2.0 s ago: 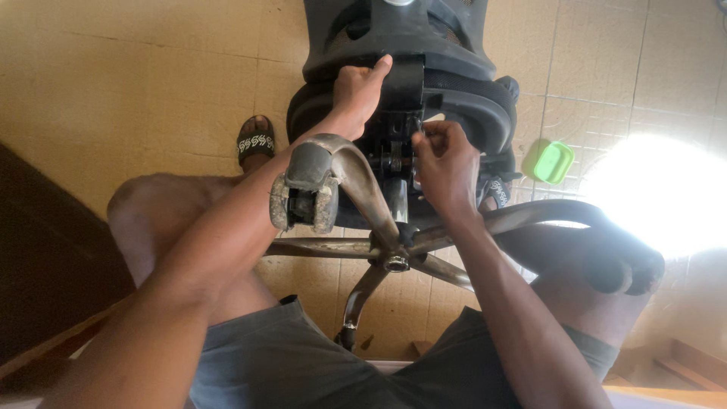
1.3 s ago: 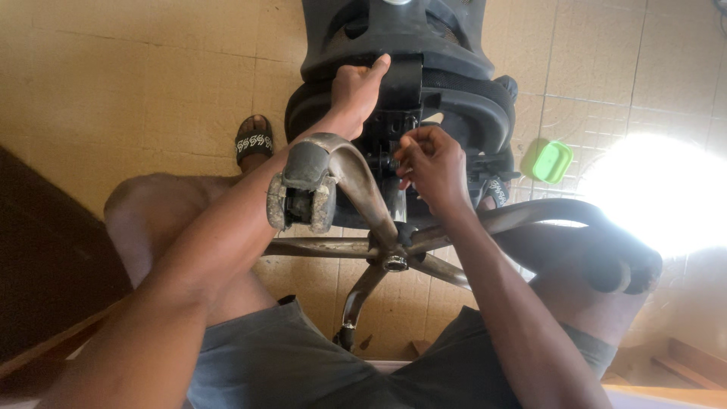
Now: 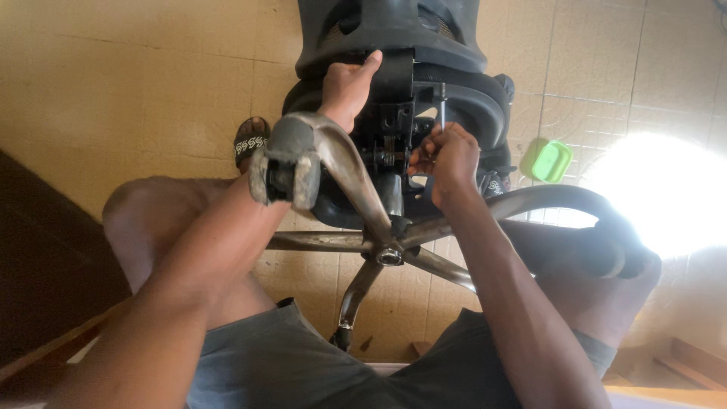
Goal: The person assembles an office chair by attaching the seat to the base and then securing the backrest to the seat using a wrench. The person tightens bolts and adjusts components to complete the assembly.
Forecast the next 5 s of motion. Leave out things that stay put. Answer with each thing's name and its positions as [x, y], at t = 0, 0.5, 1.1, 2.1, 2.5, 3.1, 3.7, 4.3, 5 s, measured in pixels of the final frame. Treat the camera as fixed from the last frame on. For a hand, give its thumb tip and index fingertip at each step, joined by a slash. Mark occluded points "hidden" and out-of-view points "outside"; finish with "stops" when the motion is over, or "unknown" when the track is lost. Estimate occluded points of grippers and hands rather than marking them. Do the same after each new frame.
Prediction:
black office chair: [392, 114] [387, 115] [391, 123] [397, 129] [396, 133] [396, 134] [398, 135] [403, 146] [405, 172]
small metal wrench: [442, 114] [441, 115] [422, 98] [442, 83] [436, 89] [434, 91] [462, 98] [459, 82] [469, 123]
left hand: [379, 54]/[356, 91] [381, 59]/[362, 93] [385, 68]/[361, 104] [398, 78]/[372, 111] [367, 26]/[346, 57] [384, 31]/[355, 52] [392, 47]/[351, 81] [398, 57]/[353, 81] [395, 89]/[367, 95]
right hand: [440, 136]/[435, 135] [440, 139]/[431, 136] [428, 122]/[420, 118] [448, 113]/[438, 112] [444, 117]/[434, 117] [441, 120]/[431, 119] [463, 121]/[453, 115] [454, 105]/[448, 104] [461, 148]/[459, 144]

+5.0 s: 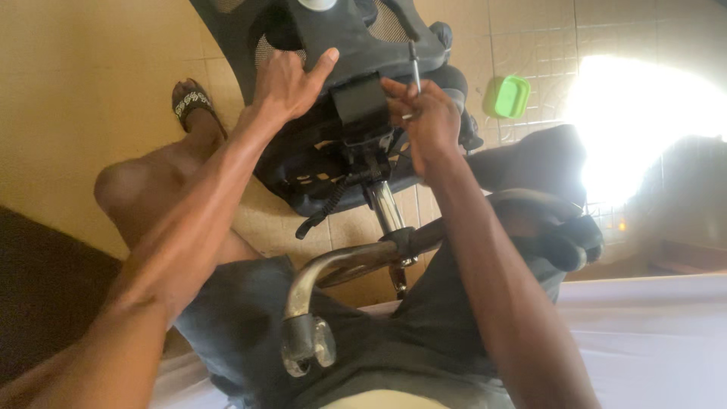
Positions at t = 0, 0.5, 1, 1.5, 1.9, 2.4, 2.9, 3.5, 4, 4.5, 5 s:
black office chair: [368, 136] [371, 143] [371, 144] [365, 141] [378, 149] [375, 156] [383, 157] stops
small metal wrench: [416, 73] [416, 89] [413, 89] [426, 94] [411, 183] [398, 181] [402, 174] [399, 176] [401, 177] [397, 179] [407, 179]
left hand: [336, 57]/[316, 70] [343, 70]/[316, 88] [346, 43]/[335, 49] [342, 39]/[337, 43] [352, 47]/[329, 45] [351, 59]/[338, 56] [352, 65]/[350, 57] [354, 66]/[352, 51] [354, 66]/[353, 57] [349, 70]/[352, 63] [347, 71]/[350, 64]
right hand: [415, 99]/[410, 96] [418, 115]/[414, 109] [420, 112]/[412, 106] [425, 118]/[423, 113] [413, 202]/[408, 198] [401, 199]/[396, 195] [406, 181]/[394, 188] [404, 185]/[394, 194] [402, 186]/[398, 187] [401, 188]/[395, 194] [413, 190]/[403, 190]

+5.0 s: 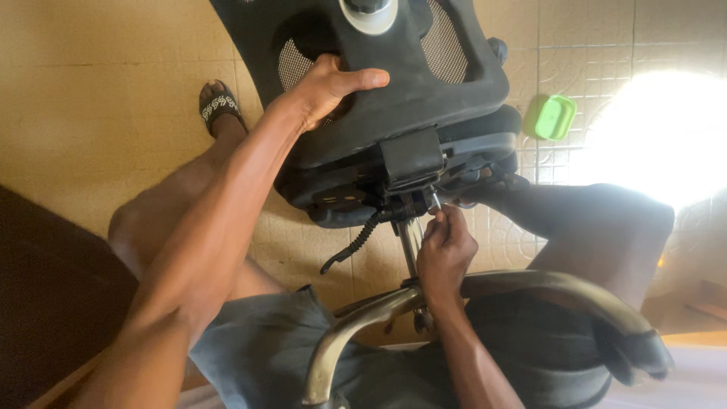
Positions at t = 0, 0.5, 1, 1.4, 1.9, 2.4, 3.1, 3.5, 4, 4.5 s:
small metal wrench: [436, 201] [432, 195] [434, 196] [433, 193] [426, 195] [428, 193] [448, 203] [457, 205] [433, 201] hidden
right hand: [442, 214]/[431, 212] [432, 204]/[424, 212] [435, 205]/[427, 212] [432, 202]/[425, 208] [425, 202]/[417, 211] [428, 204]/[418, 207] [431, 191]/[431, 195] [432, 189]/[432, 193] [445, 196]/[430, 210] [491, 109]/[469, 123]

